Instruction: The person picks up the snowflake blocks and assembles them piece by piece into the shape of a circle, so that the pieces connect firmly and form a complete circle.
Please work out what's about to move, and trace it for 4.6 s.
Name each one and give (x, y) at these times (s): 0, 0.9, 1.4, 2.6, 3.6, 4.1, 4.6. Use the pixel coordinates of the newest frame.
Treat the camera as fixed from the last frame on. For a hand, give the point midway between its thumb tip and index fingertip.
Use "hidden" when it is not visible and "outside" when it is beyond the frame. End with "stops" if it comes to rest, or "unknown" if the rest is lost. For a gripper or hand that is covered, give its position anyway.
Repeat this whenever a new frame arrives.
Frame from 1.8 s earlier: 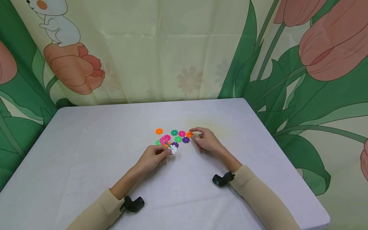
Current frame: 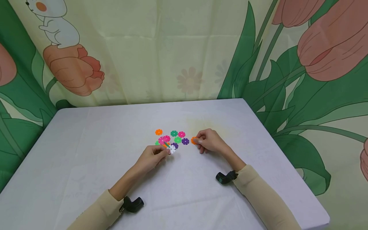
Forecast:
orange snowflake block: (194, 141) (183, 146) (180, 149) (178, 148) stops
right hand: (197, 143) (187, 150) (184, 153) (181, 153) stops

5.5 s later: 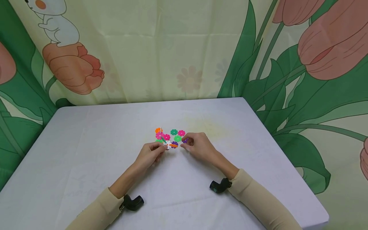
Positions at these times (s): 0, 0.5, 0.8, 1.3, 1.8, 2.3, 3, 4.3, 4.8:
purple snowflake block: (185, 140) (185, 140) (185, 140) (187, 141) (188, 141) (184, 144) (180, 147) stops
right hand: (183, 145) (187, 140) (186, 140) (189, 142) (190, 145) (187, 148) (184, 151) stops

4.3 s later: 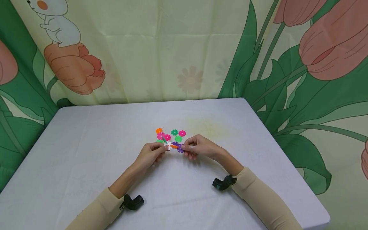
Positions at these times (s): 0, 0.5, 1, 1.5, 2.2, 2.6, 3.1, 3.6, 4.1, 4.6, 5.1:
multicolored snowflake block chain: (164, 141) (164, 141) (163, 142) (164, 143) (165, 140) (165, 136) (163, 136) (163, 135) (162, 134) stops
orange snowflake block: (174, 147) (174, 147) (174, 147) (174, 148) (173, 147) (171, 145) (169, 144) (169, 144) (167, 143) stops
purple snowflake block: (181, 148) (180, 149) (180, 149) (179, 149) (178, 151) (176, 148) (174, 149) (175, 149) (173, 147) stops
right hand: (184, 152) (184, 152) (183, 152) (183, 152) (182, 155) (181, 153) (178, 153) (177, 153) (177, 151) (185, 135) (183, 134)

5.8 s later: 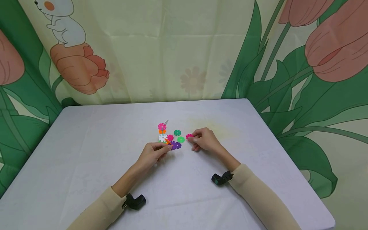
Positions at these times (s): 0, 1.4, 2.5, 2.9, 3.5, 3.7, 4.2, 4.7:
pink snowflake block: (190, 136) (178, 144) (178, 145) stops
right hand: (191, 140) (182, 149) (182, 150) (182, 150) (181, 151) (181, 150) (179, 150) (185, 142)

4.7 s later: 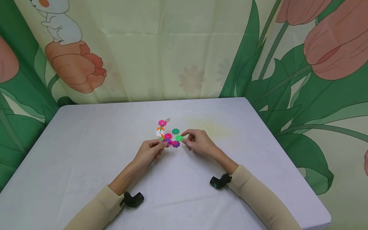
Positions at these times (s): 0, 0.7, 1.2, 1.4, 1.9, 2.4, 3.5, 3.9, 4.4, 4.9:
right hand: (183, 141) (182, 140) (188, 141) (188, 142) (184, 145) (183, 144) (182, 148) stops

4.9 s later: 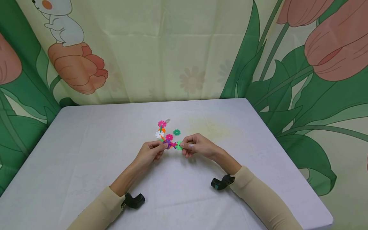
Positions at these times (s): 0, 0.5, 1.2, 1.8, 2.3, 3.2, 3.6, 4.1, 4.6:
multicolored snowflake block chain: (161, 129) (162, 129) (157, 126) (155, 124) (155, 124) (154, 125) (153, 124) (154, 125) (156, 125)
orange snowflake block: (163, 139) (163, 138) (157, 135) stops
purple snowflake block: (168, 144) (167, 144) (161, 141) (158, 138) stops
pink snowflake block: (174, 145) (173, 144) (167, 142) (164, 140) stops
light green snowflake block: (179, 146) (178, 145) (173, 145) (170, 142) stops

